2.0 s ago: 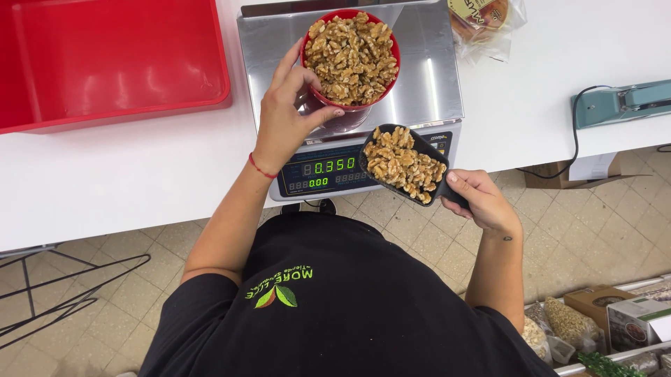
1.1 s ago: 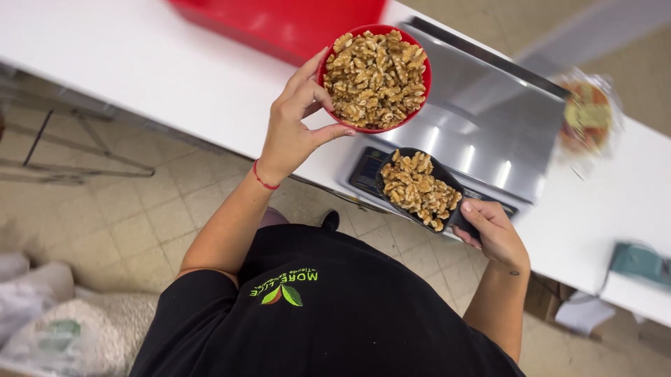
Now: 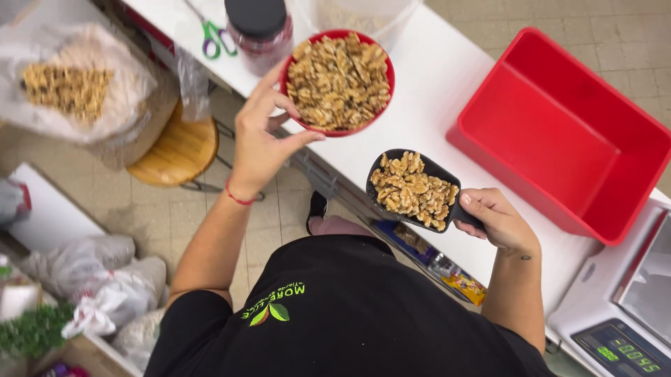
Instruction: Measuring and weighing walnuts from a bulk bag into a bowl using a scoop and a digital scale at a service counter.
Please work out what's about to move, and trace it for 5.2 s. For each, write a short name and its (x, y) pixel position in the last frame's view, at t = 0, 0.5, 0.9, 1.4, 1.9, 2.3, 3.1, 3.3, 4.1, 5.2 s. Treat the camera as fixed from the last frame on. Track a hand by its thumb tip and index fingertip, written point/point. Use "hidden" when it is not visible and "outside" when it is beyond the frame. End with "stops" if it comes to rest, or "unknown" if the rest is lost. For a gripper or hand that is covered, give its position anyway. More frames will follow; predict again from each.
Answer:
small red bowl: (338, 83) outside outside outside outside (387, 11) (463, 283) (495, 334) outside outside
black plastic scoop: (417, 191) (396, 134) (388, 114) (373, 108) (362, 99) (395, 129) (520, 324) outside outside outside
left hand: (323, 131)/(299, 115) outside outside outside unknown
right hand: (461, 196)/(471, 230) (432, 145)/(432, 177) (417, 130)/(411, 160) (402, 123)/(396, 151) (391, 115)/(385, 144) (427, 149)/(421, 183) (555, 341)/outside outside outside outside

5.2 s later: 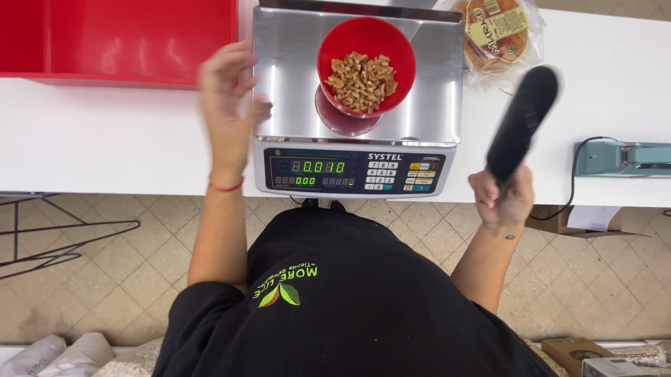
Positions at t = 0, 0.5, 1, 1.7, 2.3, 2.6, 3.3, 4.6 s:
black plastic scoop: (521, 124) (588, 133) (583, 120) (17, 320) outside outside outside outside
left hand: (270, 96)/(245, 57) (104, 259)/(138, 208) (129, 288)/(174, 228) outside outside outside outside outside
right hand: (518, 164)/(500, 166) (574, 160)/(552, 158) (548, 162)/(521, 166) (41, 290)/(86, 295) outside outside outside outside

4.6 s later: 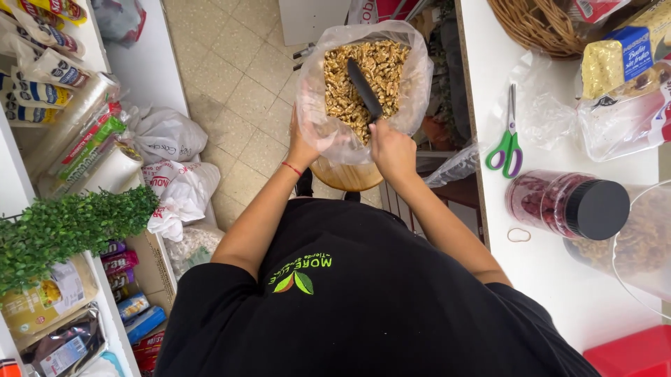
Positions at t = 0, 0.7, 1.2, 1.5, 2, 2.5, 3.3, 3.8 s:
black plastic scoop: (365, 90) (360, 111) (364, 104) (362, 95) (396, 129) (440, 317) outside outside
left hand: (350, 135)/(306, 94) (329, 113)/(324, 91) (327, 111)/(325, 101) (297, 93)/(301, 70) (321, 89)/(359, 43) (448, 265)/(453, 298) outside outside
right hand: (370, 128)/(380, 139) (375, 122)/(367, 140) (372, 126)/(380, 116) (377, 127)/(386, 110) (418, 172)/(428, 151) (462, 367)/(474, 345) outside outside

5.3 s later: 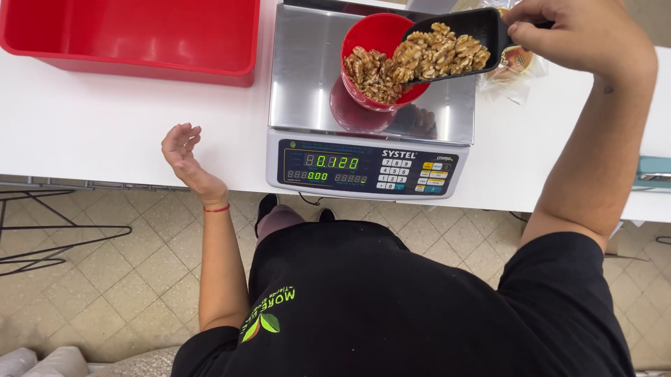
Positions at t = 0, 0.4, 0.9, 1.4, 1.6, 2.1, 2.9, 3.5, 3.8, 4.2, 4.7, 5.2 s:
black plastic scoop: (453, 46) (456, 38) (476, 35) (466, 34) (468, 36) (479, 93) (475, 120) (476, 134) (471, 138) (460, 164) (447, 173) (512, 146)
left hand: (177, 163)/(183, 129) (178, 167)/(182, 133) (174, 166)/(183, 132) (175, 164)/(183, 129) (193, 150)/(193, 123) (364, 78)/(376, 44) (371, 59)/(378, 37) (479, 140)/(484, 116) (353, 137)/(353, 114) (272, 157)/(270, 140) (387, 76)/(374, 28) (385, 107)/(350, 8)
right hand: (523, 31)/(503, 36) (525, 21)/(511, 24) (547, 12)/(554, 28) (533, 24)/(532, 24) (530, 29)/(522, 21) (535, 101)/(521, 92) (527, 125)/(513, 120) (503, 124)/(487, 119) (519, 142)/(506, 140) (507, 166)/(495, 161) (491, 180)/(478, 172) (510, 185)/(518, 171)

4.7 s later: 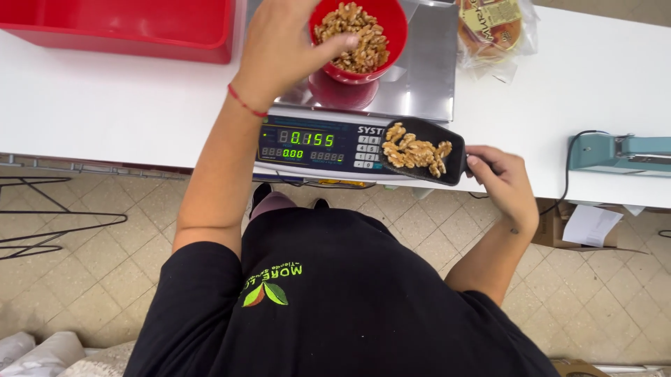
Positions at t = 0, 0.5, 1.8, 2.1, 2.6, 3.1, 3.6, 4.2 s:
small red bowl: (359, 34) (359, 34) (331, 29) (154, 59) outside outside outside outside
black plastic scoop: (426, 151) (496, 126) (464, 131) (464, 131) hidden hidden hidden hidden
left hand: (357, 47)/outside (361, 83)/outside (338, 93)/outside (191, 125)/(43, 38) outside outside outside outside
right hand: (471, 158)/(459, 151) (495, 166)/(504, 152) (337, 88)/(378, 15) (201, 90)/(219, 26) outside outside outside outside

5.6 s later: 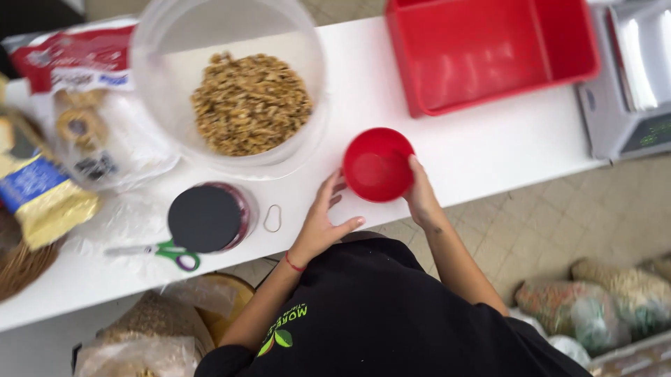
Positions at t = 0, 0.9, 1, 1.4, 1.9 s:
small red bowl: (379, 164) (374, 178) stops
clear plastic bucket: (233, 84) (247, 82) (251, 83) (274, 106) (300, 132)
left hand: (364, 220)/(338, 168) (286, 157)/(270, 159) (288, 160)/(270, 162) (306, 192)/(291, 193) (330, 215)/(318, 216)
right hand: (409, 143)/(394, 143) (308, 147)/(305, 112) (317, 156)/(322, 111) (382, 204)/(381, 199) (406, 188)/(408, 189)

